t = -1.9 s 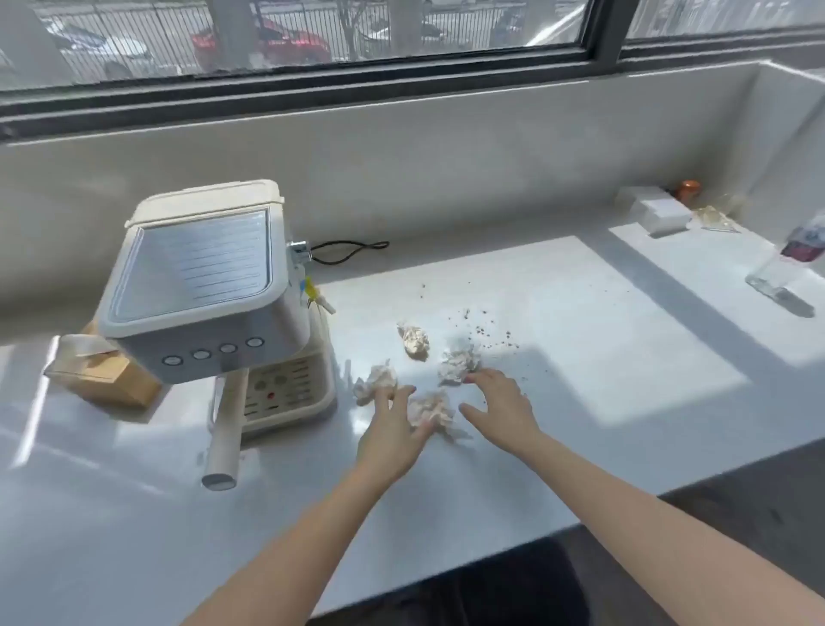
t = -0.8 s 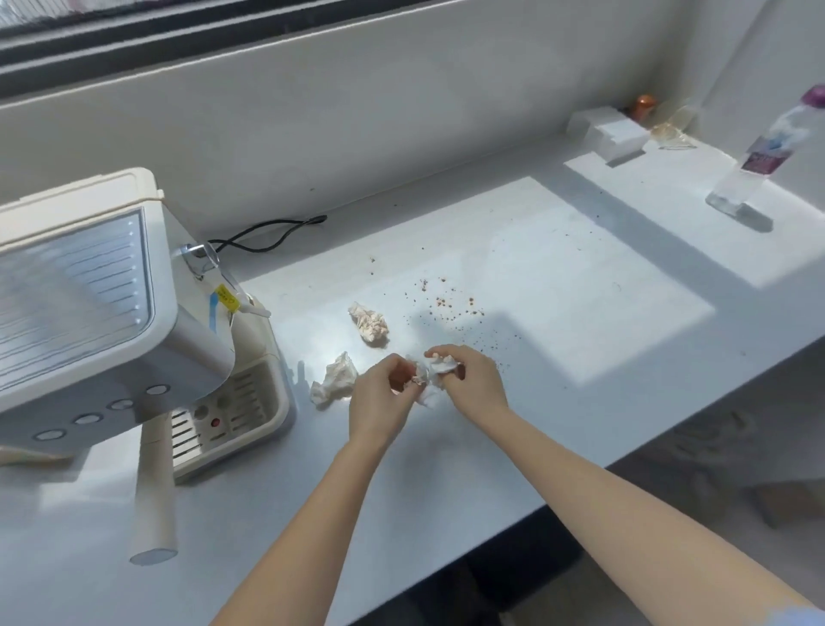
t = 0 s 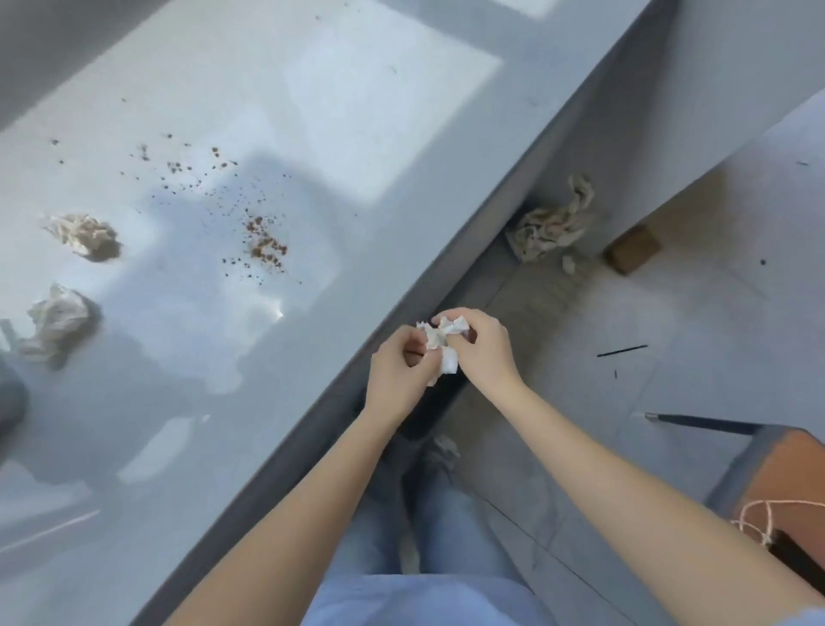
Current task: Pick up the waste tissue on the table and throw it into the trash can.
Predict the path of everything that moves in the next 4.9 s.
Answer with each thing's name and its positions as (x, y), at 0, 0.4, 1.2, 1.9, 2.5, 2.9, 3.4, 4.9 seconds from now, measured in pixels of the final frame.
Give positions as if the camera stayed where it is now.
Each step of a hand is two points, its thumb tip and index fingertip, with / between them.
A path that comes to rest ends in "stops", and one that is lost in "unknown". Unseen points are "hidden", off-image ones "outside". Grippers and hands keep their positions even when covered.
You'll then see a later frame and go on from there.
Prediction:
crumpled white tissue: (434, 348) (415, 402) hidden hidden hidden hidden hidden hidden
crumpled white tissue: (452, 329) (436, 377) hidden hidden hidden hidden hidden hidden
crumpled white tissue: (54, 324) (54, 324) (54, 324) (54, 324) (93, 319) (110, 313) (321, 274) hidden
crumpled stained tissue: (81, 235) (81, 235) (81, 235) (81, 235) (98, 261) (190, 289) (360, 239) hidden
left hand: (434, 353)/(433, 350) (402, 394)/(399, 394) (445, 330)/(421, 281) (77, 310)/(11, 292) (73, 320)/(69, 321) (101, 320)/(79, 322) (316, 277)/(310, 279) (457, 381)/(445, 319)
right hand: (449, 333)/(432, 325) (450, 387)/(456, 360) (447, 301)/(459, 253) (163, 254)/(137, 220) (96, 268)/(109, 272) (165, 284)/(166, 289) (344, 240)/(343, 246) (456, 347)/(466, 304)

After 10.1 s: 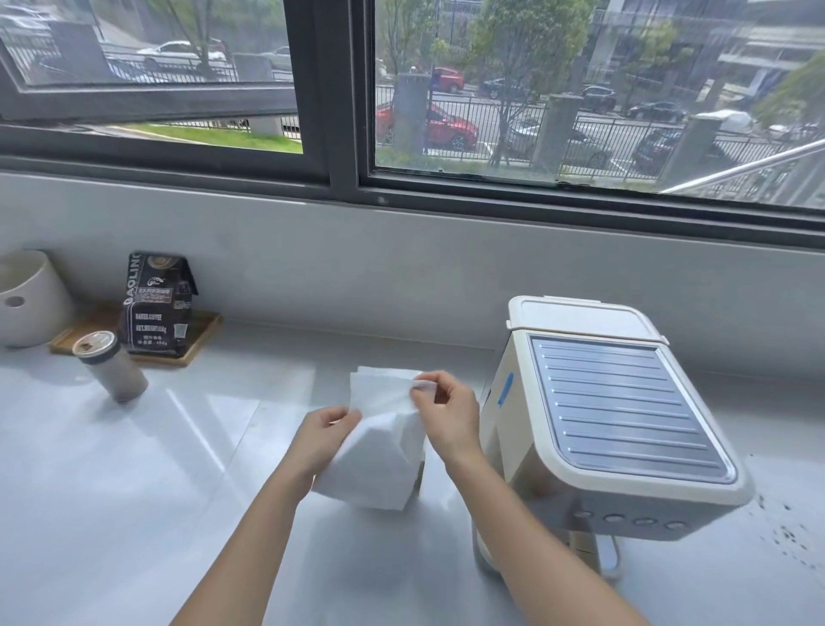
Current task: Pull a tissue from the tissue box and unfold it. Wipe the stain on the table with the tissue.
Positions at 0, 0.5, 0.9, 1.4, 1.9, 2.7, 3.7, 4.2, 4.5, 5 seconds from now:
flat white tissue sheet: (378, 436) (365, 433) (372, 428) outside outside outside outside outside (797, 484) (824, 559)
left hand: (362, 411)/(370, 429) (356, 403)/(369, 402) (349, 425)/(365, 395) (608, 576)/(642, 594) outside outside outside/(673, 586) (707, 562)/(667, 517) (705, 560)/(667, 517) (719, 559)/(670, 516)
right hand: (417, 391)/(411, 386) (376, 430)/(375, 410) (405, 416)/(389, 402) (745, 623)/(690, 594) outside outside outside outside (776, 491)/(749, 454) (819, 577)/(772, 537)

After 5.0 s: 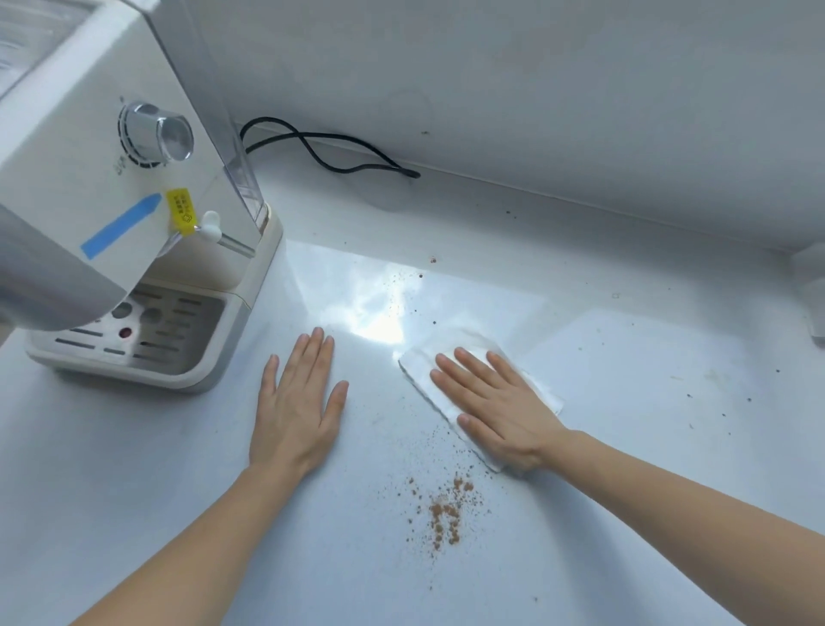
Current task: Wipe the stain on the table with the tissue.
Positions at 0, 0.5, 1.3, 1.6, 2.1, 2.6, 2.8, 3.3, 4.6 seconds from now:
flat white tissue sheet: (474, 394) (472, 501) (554, 457) (546, 408) (504, 298) (424, 341) (413, 430) (411, 485) (429, 469)
left hand: (338, 380)/(325, 334) (338, 383)/(324, 337) (339, 382)/(326, 336) (341, 383)/(327, 335) (340, 381)/(324, 333) (334, 379)/(326, 333) (329, 378)/(326, 334) (329, 379)/(325, 334) (458, 470)/(484, 430)
right hand: (458, 410)/(436, 367) (450, 522)/(439, 459) (521, 443)/(533, 395) (516, 396)/(523, 355) (478, 293)/(482, 259) (407, 355)/(378, 322) (410, 444)/(366, 416) (422, 509)/(372, 512) (591, 562)/(609, 509)

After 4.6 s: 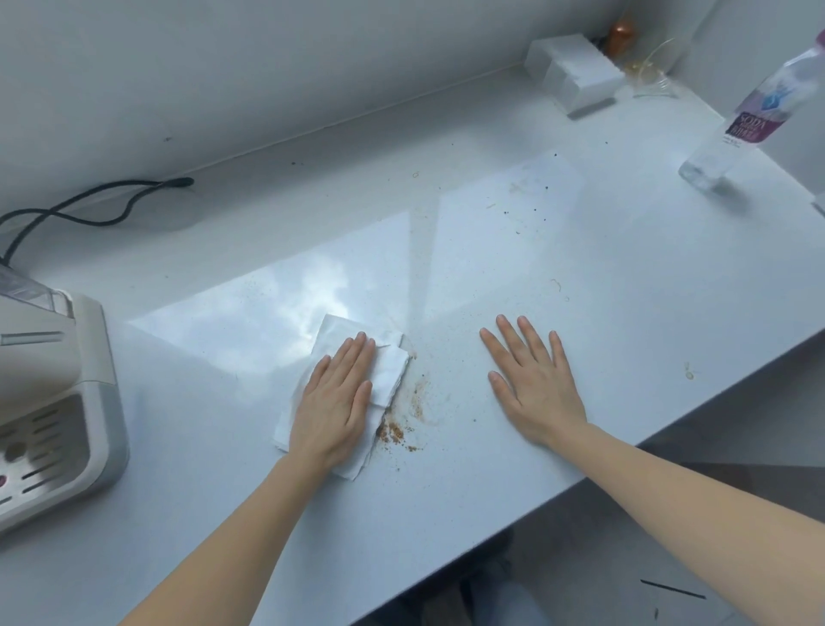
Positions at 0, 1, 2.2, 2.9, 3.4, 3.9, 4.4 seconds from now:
flat white tissue sheet: (344, 394) (408, 405) (453, 507) (435, 504) (342, 484) (246, 487) (279, 510)
left hand: (363, 378)/(368, 338) (422, 411)/(442, 373) (447, 523)/(478, 452) (419, 507)/(427, 502) (314, 461)/(322, 454) (248, 502)/(246, 489) (306, 504)/(296, 449)

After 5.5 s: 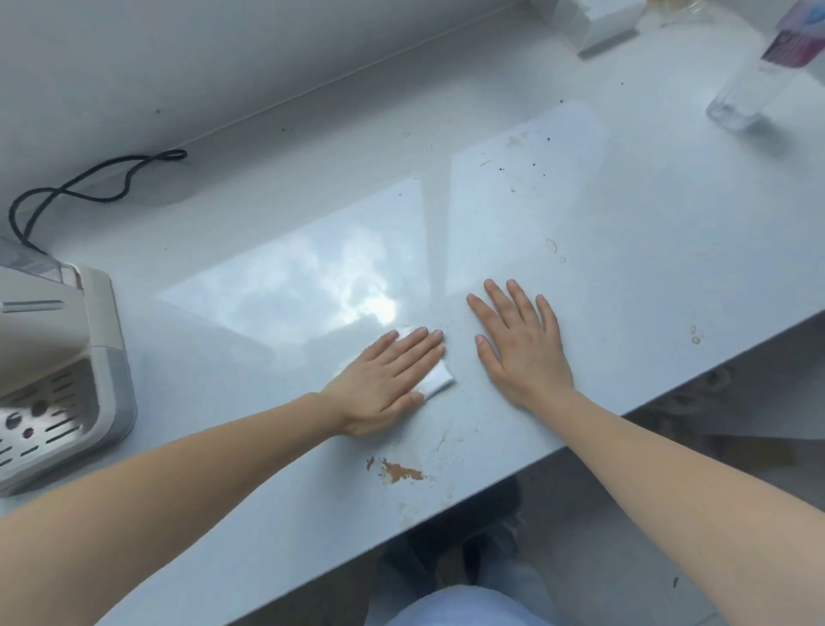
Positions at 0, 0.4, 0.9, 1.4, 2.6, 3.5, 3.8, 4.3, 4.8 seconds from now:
flat white tissue sheet: (406, 370) (413, 425) (429, 447) (448, 459) (161, 491) (340, 460) (254, 538) (127, 560) (278, 501)
left hand: (424, 389)/(440, 342) (437, 439)/(445, 385) (464, 442)/(440, 388) (474, 482)/(492, 433) (193, 464)/(186, 429) (362, 436)/(354, 400) (285, 515)/(269, 470) (153, 522)/(108, 520) (314, 476)/(280, 439)

